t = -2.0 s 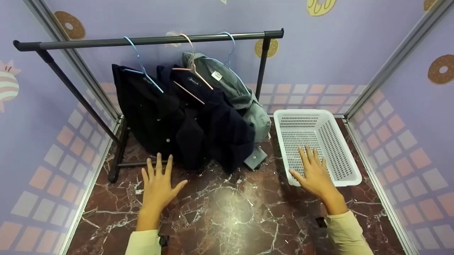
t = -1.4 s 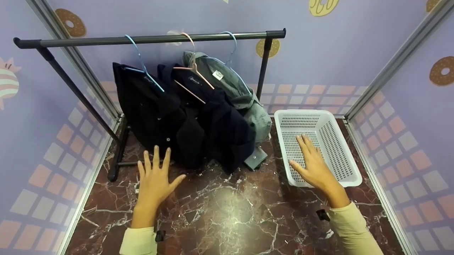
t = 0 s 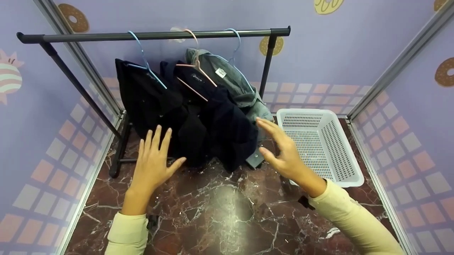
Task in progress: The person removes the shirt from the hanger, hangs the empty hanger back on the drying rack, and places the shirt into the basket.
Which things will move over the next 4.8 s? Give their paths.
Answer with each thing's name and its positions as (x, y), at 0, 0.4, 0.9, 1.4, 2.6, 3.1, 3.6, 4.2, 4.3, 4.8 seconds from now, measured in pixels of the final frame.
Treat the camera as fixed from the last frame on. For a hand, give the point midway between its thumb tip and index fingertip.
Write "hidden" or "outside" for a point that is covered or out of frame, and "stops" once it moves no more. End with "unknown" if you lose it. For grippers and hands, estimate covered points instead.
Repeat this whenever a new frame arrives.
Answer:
black shirt: (160, 117) (160, 117) (160, 117) (160, 117) (156, 115) (155, 110) (165, 116) (175, 128) (178, 129) (192, 142)
light blue hanger: (148, 75) (148, 75) (148, 75) (148, 75) (145, 77) (151, 73) (162, 81) (183, 98) (186, 100) (203, 116)
left hand: (175, 141) (168, 137) (162, 131) (156, 128) (156, 129) (150, 118) (135, 100) (117, 89) (120, 91) (147, 103)
right hand: (256, 132) (241, 121) (213, 105) (185, 100) (177, 96) (182, 96) (196, 103) (219, 117) (222, 119) (238, 131)

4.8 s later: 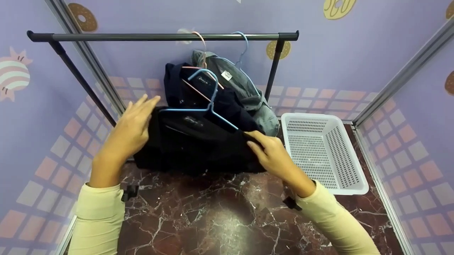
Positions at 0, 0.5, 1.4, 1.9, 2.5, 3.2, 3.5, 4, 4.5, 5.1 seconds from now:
black shirt: (196, 144) (214, 158) (237, 175) stops
light blue hanger: (208, 119) (224, 132) (253, 153) (255, 157) (257, 158) (257, 156) (257, 155) (252, 154) (247, 155) (245, 156)
left hand: (152, 104) (174, 124) (212, 151) (214, 155) (216, 155) (224, 151) (228, 149) (238, 145) stops
right hand: (243, 134) (260, 143) (288, 159) (287, 162) (288, 164) (288, 163) (287, 163) (282, 162) stops

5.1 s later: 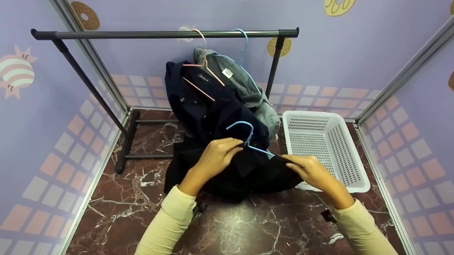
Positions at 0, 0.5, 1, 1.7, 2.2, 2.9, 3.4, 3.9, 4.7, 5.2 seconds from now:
black shirt: (236, 175) (233, 174) (229, 171) (227, 173) (227, 173) (226, 175) (229, 177) (229, 178) (226, 178) (225, 179)
light blue hanger: (245, 152) (236, 150) (229, 146) (225, 146) (224, 146) (231, 147) (238, 147) (241, 147) (254, 145) (266, 143)
left hand: (240, 143) (232, 140) (225, 136) (220, 136) (220, 137) (227, 138) (234, 138) (235, 137) (221, 136) (209, 134)
right hand: (281, 158) (285, 155) (288, 153) (284, 158) (280, 160) (276, 159) (275, 159) (275, 159) (286, 158) (295, 157)

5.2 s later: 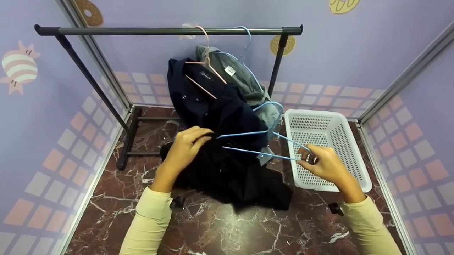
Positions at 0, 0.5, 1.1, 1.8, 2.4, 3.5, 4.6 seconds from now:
light blue hanger: (268, 142) (284, 141) (284, 139) (273, 144) (269, 144) (269, 141) (266, 145)
left hand: (210, 132) (204, 130) (220, 144) (240, 171) (241, 175) (170, 111) (113, 27)
right hand: (297, 156) (308, 158) (305, 156) (297, 159) (293, 160) stops

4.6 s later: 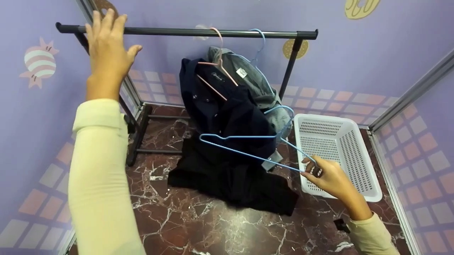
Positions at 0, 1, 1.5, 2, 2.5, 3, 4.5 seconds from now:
light blue hanger: (275, 149) (250, 124) (211, 94) (181, 73) (163, 71) (161, 77) (156, 73)
right hand: (300, 166) (285, 149) (251, 120) (220, 98) (202, 91) (198, 103) (244, 143)

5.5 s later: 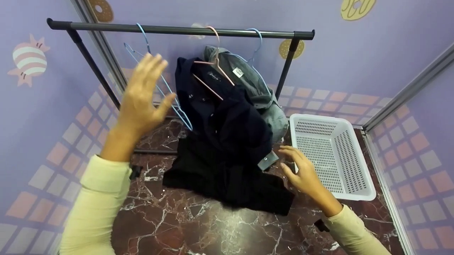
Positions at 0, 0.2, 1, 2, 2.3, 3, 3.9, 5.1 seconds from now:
black shirt: (226, 181) (226, 181) (226, 181) (228, 180) (232, 183) (243, 189) (267, 185) (335, 151)
left hand: (169, 76) (189, 101) (211, 154) (208, 153) (213, 155) (233, 163) (262, 173) (327, 129)
right hand: (277, 154) (276, 158) (267, 171) (263, 174) (260, 173) (256, 167) (273, 168) (346, 133)

